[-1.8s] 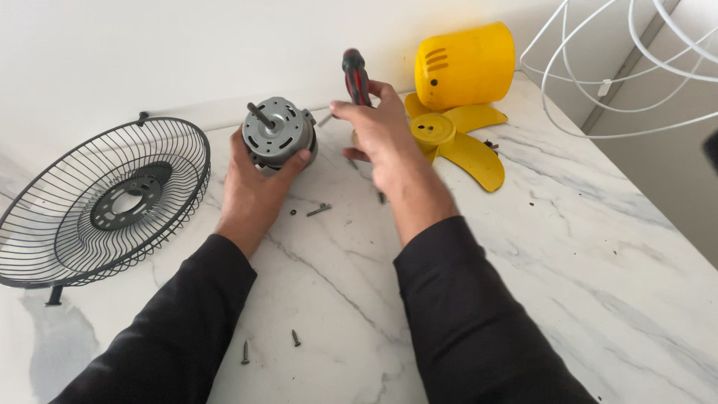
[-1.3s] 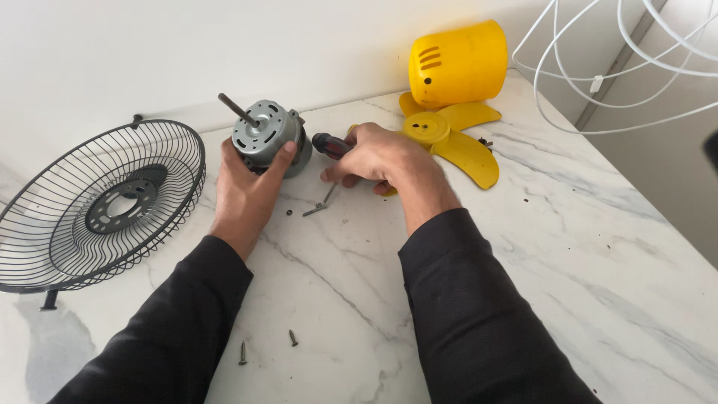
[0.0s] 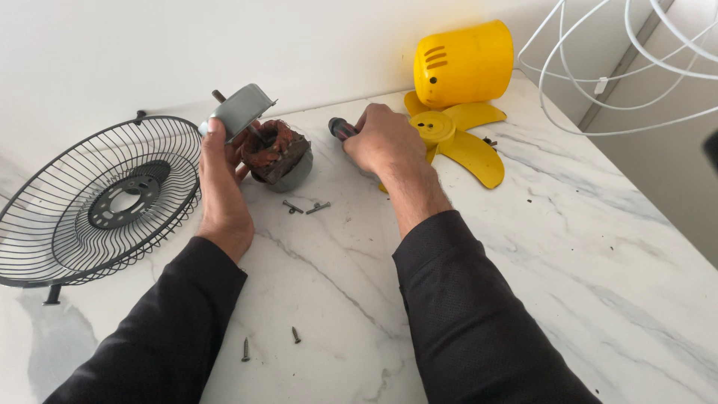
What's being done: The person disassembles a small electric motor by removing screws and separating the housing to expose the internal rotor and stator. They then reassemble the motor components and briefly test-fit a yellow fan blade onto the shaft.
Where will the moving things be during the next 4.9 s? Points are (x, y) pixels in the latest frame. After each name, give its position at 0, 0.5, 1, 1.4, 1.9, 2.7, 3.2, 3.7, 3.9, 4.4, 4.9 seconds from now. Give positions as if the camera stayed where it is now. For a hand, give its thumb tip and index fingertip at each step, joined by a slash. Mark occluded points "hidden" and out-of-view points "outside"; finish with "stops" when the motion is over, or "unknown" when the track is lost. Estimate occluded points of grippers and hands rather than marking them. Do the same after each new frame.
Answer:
red and black screwdriver: (347, 135) (343, 138) (356, 182) stops
slotted gray motor front cover: (240, 112) (240, 114) (239, 111) (243, 112) (261, 116) (261, 98) (277, 56) (347, 76) (343, 81) (309, 120) (303, 101)
copper-wound stator: (273, 148) (275, 150) (275, 150) (275, 150) (286, 165) (269, 161) (283, 151) (285, 149) (279, 150) (255, 148) (250, 145)
rotor with steel shaft: (249, 126) (224, 100) (222, 99) (232, 95) (260, 102) (269, 92) (272, 135) (280, 141) (273, 142) (233, 140) (217, 135)
gray motor rear housing: (291, 173) (291, 173) (291, 173) (291, 173) (291, 173) (291, 173) (298, 178) (300, 179) (298, 177) (282, 167) (281, 160)
left hand: (211, 128)/(222, 124) (215, 131)/(221, 116) (213, 128)/(222, 118) (237, 126)/(240, 123) (276, 144)/(231, 100) (300, 156)/(199, 90) (273, 142)/(275, 132) (308, 157)/(262, 127) (297, 151)/(269, 140) (255, 133)/(240, 142) (232, 127)/(224, 139)
right hand: (347, 141)/(364, 136) (337, 150)/(359, 138) (337, 157)/(355, 141) (263, 92)/(278, 97) (258, 133)/(286, 82) (245, 142)/(282, 65) (256, 51)/(304, 51) (341, 34)/(335, 71) (329, 48)/(332, 82) (298, 152)/(320, 90) (279, 95)/(331, 77)

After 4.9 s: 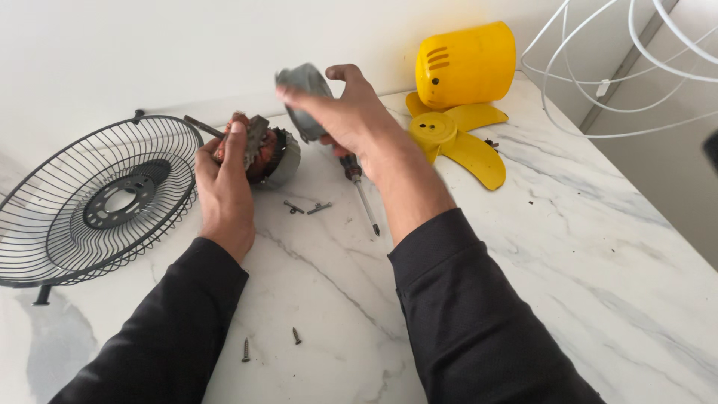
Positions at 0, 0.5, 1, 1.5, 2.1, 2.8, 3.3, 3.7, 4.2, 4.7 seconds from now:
slotted gray motor front cover: (305, 101) (293, 130) (285, 113) (300, 111) stops
copper-wound stator: (251, 145) (252, 147) (253, 146) (258, 152) (257, 152) (242, 148) (244, 148) (236, 146) (226, 146) (216, 144)
rotor with steel shaft: (219, 135) (223, 141) (234, 147) (237, 154) (225, 158) (284, 163) (281, 163) (283, 161) (285, 158) (290, 157)
gray motor rear housing: (283, 159) (281, 163) (284, 166) (290, 168) (294, 156) (290, 162) (288, 166) (290, 166) (291, 168) (297, 162)
left hand: (234, 126)/(225, 139) (251, 127)/(230, 136) (269, 139)/(236, 138) (275, 141)/(250, 140) (260, 134)/(242, 138) (213, 125)/(226, 138) (213, 124)/(228, 135) (199, 125)/(222, 131) (184, 129)/(210, 126) (163, 136)/(220, 125)
right hand: (281, 95)/(332, 78) (310, 111)/(326, 100) (295, 130)/(310, 124) (302, 134)/(304, 123) (288, 203)/(287, 116) (293, 199)/(297, 139) (279, 177)/(275, 105) (283, 177)/(280, 131) (284, 179)/(285, 155) (292, 171)/(298, 155)

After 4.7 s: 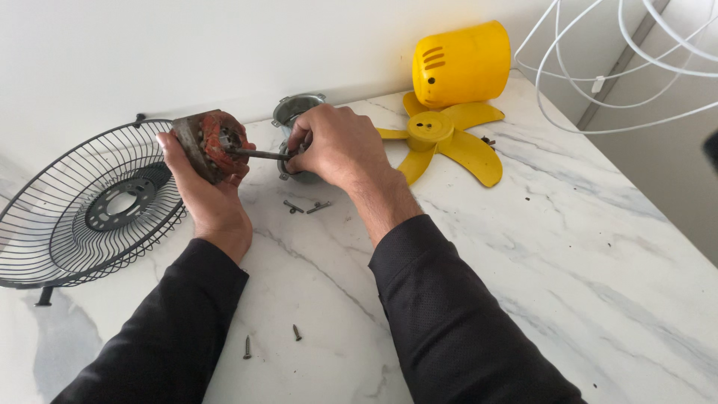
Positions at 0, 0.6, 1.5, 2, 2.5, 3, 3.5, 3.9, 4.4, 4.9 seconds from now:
copper-wound stator: (212, 146) (212, 147) (244, 152) (242, 157) (226, 161) stops
rotor with steel shaft: (287, 157) (292, 158) (305, 148) (309, 149) (308, 149) (309, 152) (312, 150) (309, 151) (307, 150) (309, 135)
left hand: (160, 139)/(217, 127) (159, 140)/(202, 128) (235, 130)/(219, 146) (269, 154)/(217, 142) (324, 179)/(262, 119) (327, 184)/(279, 132) (323, 183)/(301, 136) (322, 178)/(281, 134) (326, 181)/(273, 133) (324, 177)/(270, 125)
right hand: (289, 171)/(295, 156) (291, 151)/(302, 142) (313, 132)/(306, 128) (322, 131)/(310, 125) (323, 132)/(308, 122) (322, 132)/(310, 127) (327, 126)/(319, 106) (316, 112)/(311, 77) (309, 111)/(326, 52) (306, 90)/(337, 42)

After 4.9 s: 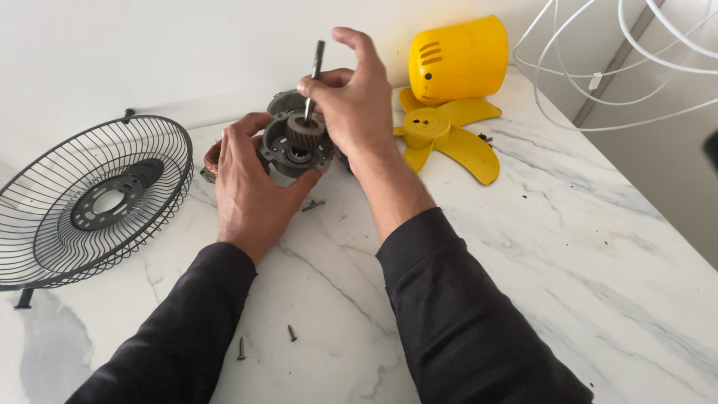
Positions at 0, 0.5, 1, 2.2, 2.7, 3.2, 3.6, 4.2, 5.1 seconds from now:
rotor with steel shaft: (305, 131) (310, 125) (312, 125) (322, 127) (324, 124) (326, 124) (322, 131) (310, 145) (302, 143)
gray motor rear housing: (296, 153) (300, 154) (301, 157) (314, 163) (314, 165) (312, 164) (313, 166) (310, 167) (296, 153)
left hand: (320, 174)/(264, 120) (318, 178)/(268, 117) (320, 177)/(286, 137) (335, 185)/(309, 168) (334, 187)/(297, 153) (337, 187)/(306, 168) (336, 187)/(291, 132) (332, 190)/(279, 128) (325, 176)/(257, 112)
right hand: (302, 85)/(334, 35) (314, 78)/(348, 36) (312, 77)/(340, 37) (319, 80)/(342, 44) (323, 75)/(347, 42) (325, 76)/(349, 42) (316, 85)/(336, 52) (293, 104)/(307, 67) (297, 95)/(318, 65)

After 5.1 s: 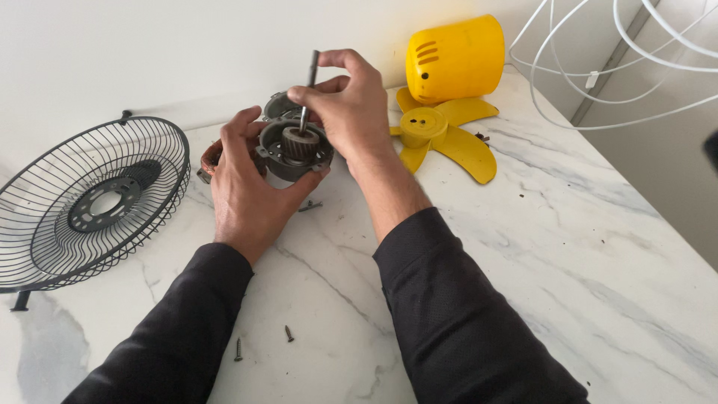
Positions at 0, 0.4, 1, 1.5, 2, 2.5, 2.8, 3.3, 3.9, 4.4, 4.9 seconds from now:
rotor with steel shaft: (300, 143) (291, 132) (290, 132) (292, 116) (346, 88) (330, 93) (310, 94) (311, 93) (259, 104) (259, 109) (262, 117)
gray motor rear housing: (294, 153) (280, 141) (274, 141) (269, 138) (306, 122) (294, 128) (279, 130) (274, 124) (242, 116) (244, 122) (261, 134)
left hand: (323, 175)/(254, 112) (312, 160)/(236, 106) (309, 160)/(233, 103) (301, 160)/(232, 101) (298, 160)/(275, 138) (285, 152)/(270, 152) (264, 139)/(271, 160) (261, 138)/(268, 162) (266, 158)/(279, 161) (273, 151)/(283, 163) (287, 155)/(288, 169)
right hand: (294, 94)/(316, 64) (293, 87)/(321, 65) (244, 101)/(321, 79) (239, 146)/(308, 71) (290, 89)/(310, 93) (275, 100)/(298, 98) (257, 108)/(309, 91) (249, 98)/(320, 86) (216, 142)/outside (208, 144)/(260, 9) (254, 94)/(257, 59)

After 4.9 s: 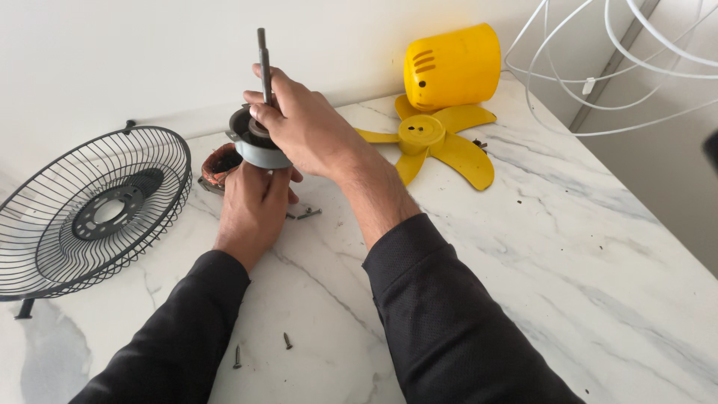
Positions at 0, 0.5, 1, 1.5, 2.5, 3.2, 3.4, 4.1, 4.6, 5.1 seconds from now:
red and black screwdriver: hidden hidden hidden hidden (352, 176) (329, 181) stops
rotor with steel shaft: (263, 127) (263, 135) (258, 139) (253, 142) (262, 144) (263, 143) (263, 142) (269, 144) (269, 144) (277, 145)
yellow fan blade: (421, 131) (421, 131) (421, 131) (421, 131) (421, 131) (421, 131) (421, 131) (413, 143) (358, 106) (332, 82)
left hand: (287, 164)/(289, 176) (303, 171)/(277, 174) (297, 161)/(249, 128) (289, 162)/(246, 130) (290, 165)/(245, 128) (288, 160)/(250, 135) (288, 160)/(253, 137) (293, 161)/(258, 142) (292, 160)/(258, 139) (297, 165)/(264, 142)
right hand: (255, 104)/(258, 70) (245, 116)/(247, 84) (239, 129)/(241, 111) (231, 130)/(243, 92) (328, 152)/(339, 123) (314, 167)/(324, 140) (313, 150)/(319, 132) (389, 146)/(392, 118) (333, 112)/(354, 80) (341, 52)/(335, 55)

